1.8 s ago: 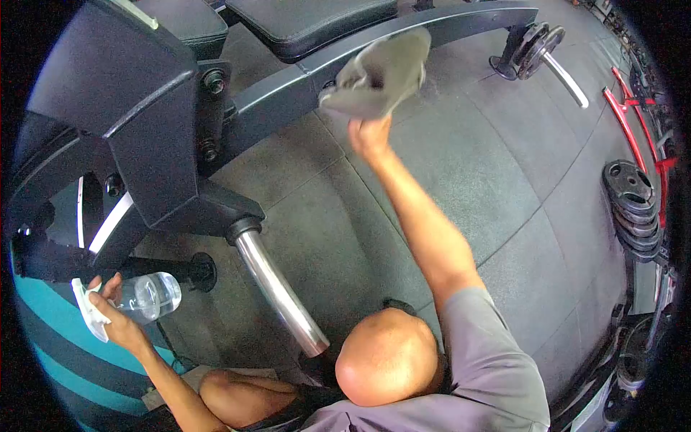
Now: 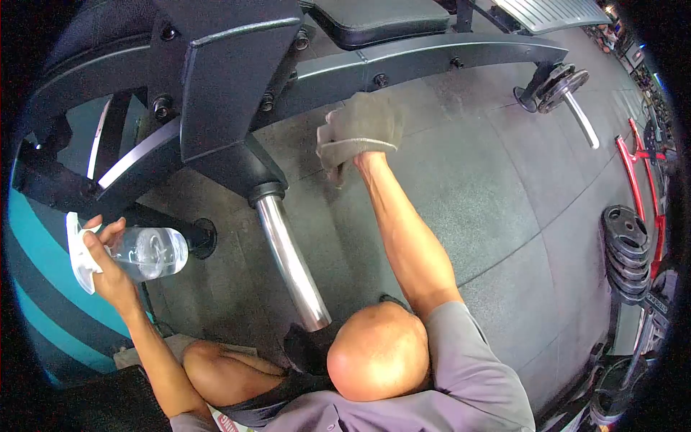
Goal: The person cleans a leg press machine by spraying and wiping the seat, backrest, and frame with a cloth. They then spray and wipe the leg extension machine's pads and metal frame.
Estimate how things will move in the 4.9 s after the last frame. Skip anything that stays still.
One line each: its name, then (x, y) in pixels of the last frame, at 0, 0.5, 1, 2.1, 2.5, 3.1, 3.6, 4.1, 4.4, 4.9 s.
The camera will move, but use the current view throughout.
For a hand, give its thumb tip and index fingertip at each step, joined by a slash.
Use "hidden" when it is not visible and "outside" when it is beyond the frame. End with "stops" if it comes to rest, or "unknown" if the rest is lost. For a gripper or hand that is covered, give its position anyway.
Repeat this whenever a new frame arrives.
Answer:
clear spray bottle with white trigger: (132, 254) (129, 256) (138, 270) (172, 255) (166, 254) (160, 253) (165, 247) (108, 269) (93, 288) (101, 263)
grey-green cleaning cloth: (360, 130) (312, 177) (301, 248) (287, 184) (293, 184) (332, 221) (287, 242) (206, 138) (267, 167) (143, 174)
left hand: (87, 233)/(98, 217) (82, 239)/(95, 221) (113, 227)/(112, 203) (174, 223)/(177, 217) (163, 224)/(170, 216) (152, 221)/(155, 214) (159, 212)/(161, 207) (62, 244)/(65, 225) (45, 279)/(44, 264) (73, 243)/(79, 246)
right hand: (332, 121)/(347, 118) (282, 183)/(282, 167) (287, 259)/(287, 246) (254, 199)/(248, 180) (272, 183)/(266, 159) (312, 227)/(300, 212) (276, 248)/(273, 228) (207, 184)/(205, 166) (262, 203)/(261, 193) (139, 195)/(121, 186)

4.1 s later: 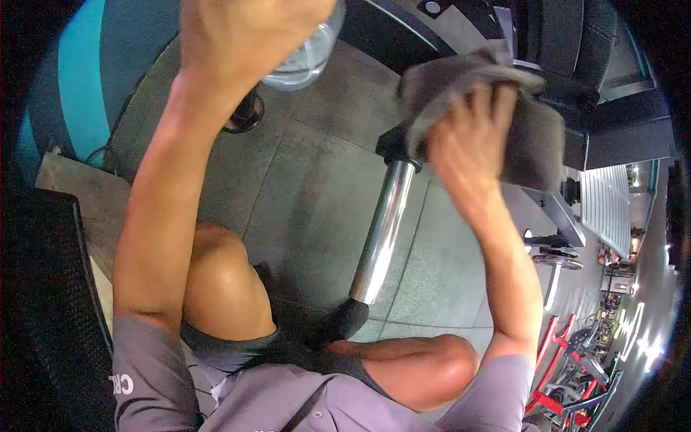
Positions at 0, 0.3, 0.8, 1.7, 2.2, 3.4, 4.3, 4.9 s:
clear spray bottle with white trigger: (302, 49) (231, 29) (205, 21) outside outside outside (320, 197) hidden
grey-green cleaning cloth: (491, 119) (383, 127) (391, 35) (260, 40) (287, 82) (362, 174) (501, 206) (539, 256)
right hand: (437, 127)/(444, 113) (351, 146)/(352, 136) (353, 34)/(351, 3) (217, 88)/(205, 67) (268, 94)/(258, 68) (419, 84)/(396, 94) (510, 175)/(512, 95) (563, 197)/(560, 177)

